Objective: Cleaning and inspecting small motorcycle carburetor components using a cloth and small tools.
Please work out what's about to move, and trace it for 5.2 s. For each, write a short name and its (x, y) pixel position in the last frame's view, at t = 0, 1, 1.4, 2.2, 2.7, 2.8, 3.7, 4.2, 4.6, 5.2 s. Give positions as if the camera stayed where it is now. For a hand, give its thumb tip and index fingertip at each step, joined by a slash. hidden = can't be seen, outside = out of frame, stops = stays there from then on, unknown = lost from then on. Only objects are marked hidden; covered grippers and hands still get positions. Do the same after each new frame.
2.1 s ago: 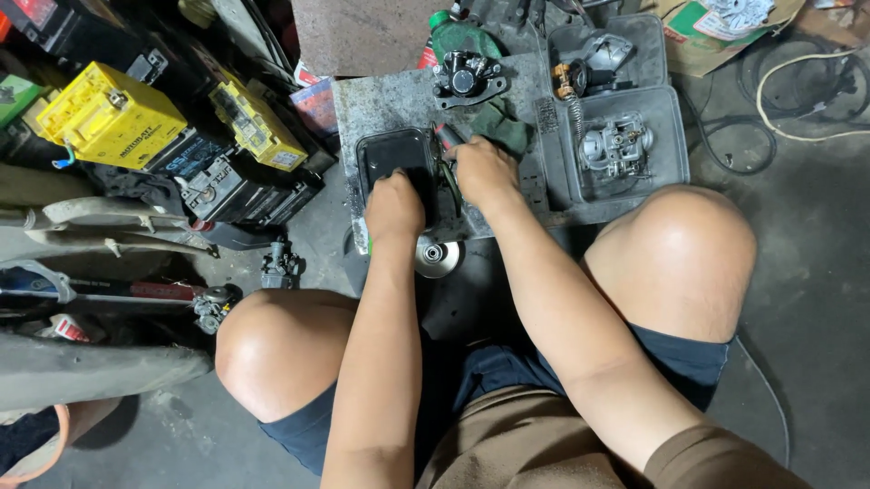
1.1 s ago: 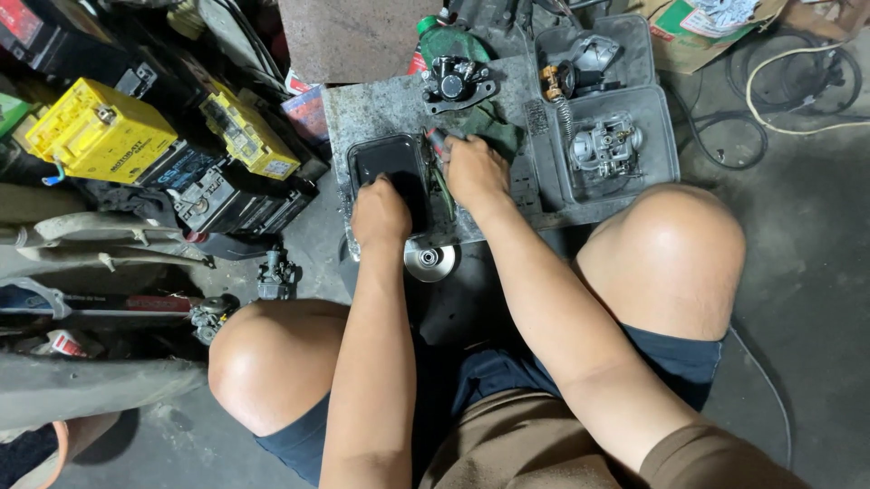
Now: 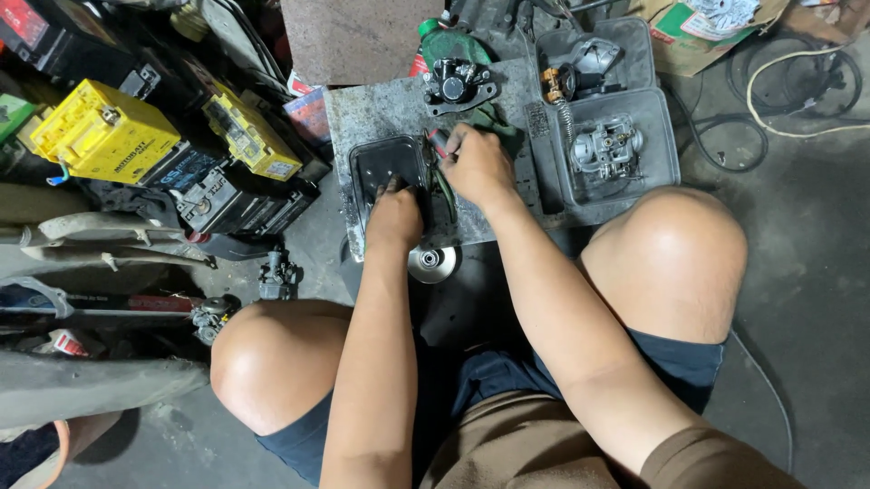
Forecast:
dark green cloth: (495, 129) (495, 129) (495, 129) (495, 129) (495, 129) (495, 129) (495, 129) (495, 129) (495, 129) (470, 135)
tiny metal carburetor part: hidden hidden hidden (404, 174) (424, 169) (423, 168) hidden hidden hidden hidden
left hand: (409, 209)/(418, 192) (406, 204)/(414, 192) (398, 199)/(397, 194) (408, 177)/(401, 181) (421, 178)/(421, 171) (422, 176)/(420, 170) (452, 191)/(446, 181) (442, 167)/(435, 151) (474, 159)/(472, 133) (434, 107)/(473, 99)
right hand: (452, 159)/(450, 153) (460, 153)/(451, 149) (456, 156)/(451, 152) (435, 168)/(429, 156) (429, 172)/(428, 165) (430, 169)/(427, 166) (478, 158)/(474, 157) (494, 158)/(488, 154) (495, 170)/(510, 127) (470, 148)/(467, 123)

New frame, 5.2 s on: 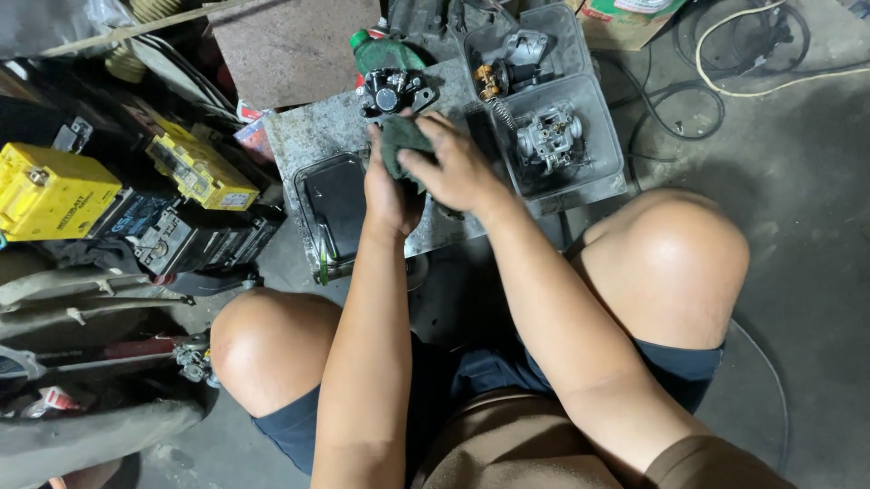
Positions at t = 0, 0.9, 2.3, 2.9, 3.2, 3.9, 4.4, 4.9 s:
dark green cloth: (404, 144) (445, 97) (423, 93) (429, 137) (440, 136) stops
left hand: (364, 122)/(406, 106) (299, 125)/(381, 107) (286, 137)/(343, 129) (332, 131)/(357, 132) (354, 130)/(373, 130) (384, 121)/(395, 124) (371, 132)/(388, 134) (367, 136)/(386, 138)
right hand: (405, 157)/(400, 131) (461, 115)/(463, 73) (423, 107)/(429, 74) (433, 130)/(449, 132) (501, 93)/(507, 86) (524, 141)/(581, 104) (532, 133)/(588, 85) (530, 144)/(582, 104)

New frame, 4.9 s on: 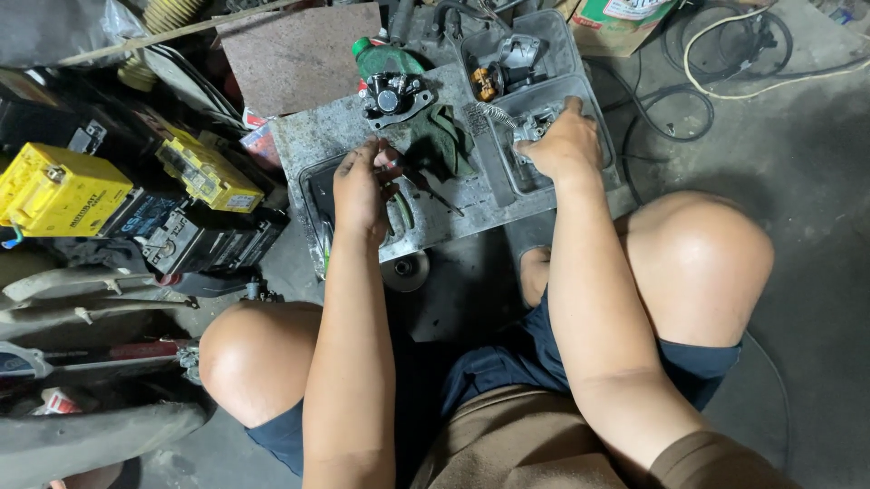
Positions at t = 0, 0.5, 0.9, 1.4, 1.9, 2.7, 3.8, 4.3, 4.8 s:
green-handled toothbrush: hidden hidden hidden hidden hidden hidden (373, 208) (394, 228) (385, 189)
left hand: (367, 141)/(386, 143) (353, 147)/(366, 139) (324, 158)/(336, 151) (347, 218)/(323, 223) (326, 248)/(323, 245) (327, 253)/(331, 253) (317, 215)/(318, 209) (321, 218)/(317, 215) (351, 223)/(333, 223)
right hand: (523, 148)/(572, 109) (523, 107)/(527, 105) (453, 144)/(435, 119) (401, 193)/(402, 183) (384, 205)/(388, 199) (378, 206)/(382, 197) (397, 203)/(387, 202) (411, 217)/(414, 213) (424, 168)/(413, 171)

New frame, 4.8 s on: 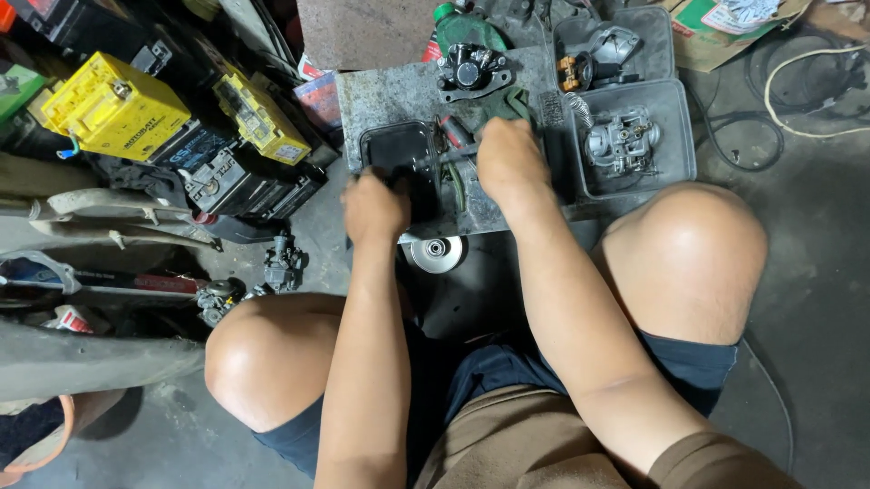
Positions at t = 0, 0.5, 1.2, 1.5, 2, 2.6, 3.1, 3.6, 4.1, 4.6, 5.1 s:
green-handled toothbrush: (457, 153) (430, 143) (430, 140) (439, 140) (435, 138) (444, 133) stops
left hand: (402, 182)/(381, 179) (427, 212)/(425, 186) (425, 209)/(419, 173) (422, 202)/(415, 169) (423, 194)/(412, 160) (402, 180)/(399, 177) (401, 168)/(402, 163) (414, 158)/(402, 156) (413, 133)/(386, 115) (468, 140)/(464, 138) (435, 129)/(447, 133)
right hand: (501, 140)/(483, 141) (467, 146)/(456, 136) (470, 142)/(465, 130) (476, 135)/(469, 111) (493, 141)/(484, 128) (508, 171)/(503, 174) (504, 162)/(502, 162) (496, 138)/(529, 112) (501, 136)/(520, 123) (483, 158)/(494, 124) (475, 151)/(464, 86)

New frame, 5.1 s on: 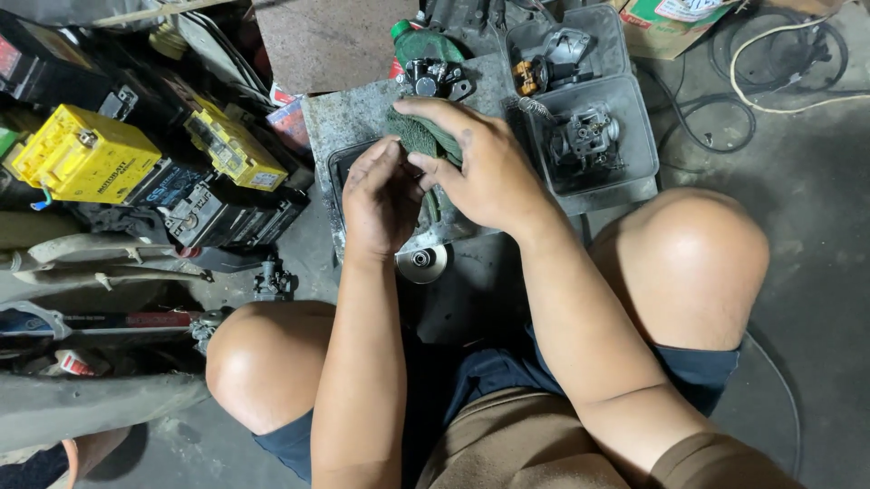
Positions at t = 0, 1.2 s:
dark green cloth: (421, 139) (453, 136)
left hand: (388, 147)/(400, 148) (340, 125)/(379, 102)
right hand: (422, 164)/(401, 105) (453, 161)/(442, 126)

